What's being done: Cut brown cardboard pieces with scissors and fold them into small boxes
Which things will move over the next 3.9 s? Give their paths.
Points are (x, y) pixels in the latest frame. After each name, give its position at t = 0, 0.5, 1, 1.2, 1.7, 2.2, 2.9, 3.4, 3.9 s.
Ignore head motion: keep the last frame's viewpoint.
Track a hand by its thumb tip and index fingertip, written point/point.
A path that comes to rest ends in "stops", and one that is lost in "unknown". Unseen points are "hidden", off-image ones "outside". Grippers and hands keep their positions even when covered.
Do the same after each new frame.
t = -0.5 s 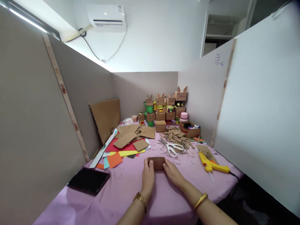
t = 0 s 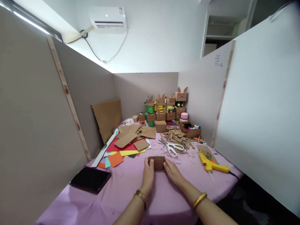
square brown cardboard piece: (158, 164) (157, 164) (158, 165) (158, 166) (159, 165) (159, 165) (159, 165) (161, 157) (147, 166)
square brown cardboard piece: hidden hidden hidden hidden hidden hidden hidden (149, 163) (141, 161)
left hand: (153, 159)/(154, 157) (153, 159)/(154, 158) (154, 161)/(154, 159) (154, 161)/(154, 158) (155, 161)/(154, 157) (155, 160)/(154, 157) (154, 160)/(154, 157) (144, 160)/(144, 158) (139, 162)/(141, 160)
right hand: (160, 163)/(159, 161) (159, 159)/(159, 160) (160, 161)/(159, 161) (160, 161)/(159, 161) (161, 162)/(160, 162) (162, 160)/(161, 160) (161, 161)/(160, 162) (166, 158)/(165, 157) (168, 154)/(168, 151)

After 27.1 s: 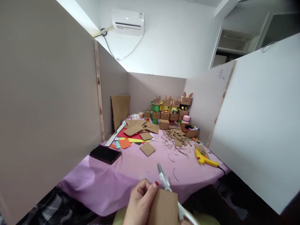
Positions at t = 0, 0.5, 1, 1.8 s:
white-handled scissors: hidden hidden (207, 183) (197, 183)
square brown cardboard piece: (164, 209) (167, 210) (179, 196) (176, 194)
left hand: (157, 182)/(149, 197) (158, 185)/(154, 199) (172, 205)/(175, 200) (163, 190)/(161, 202)

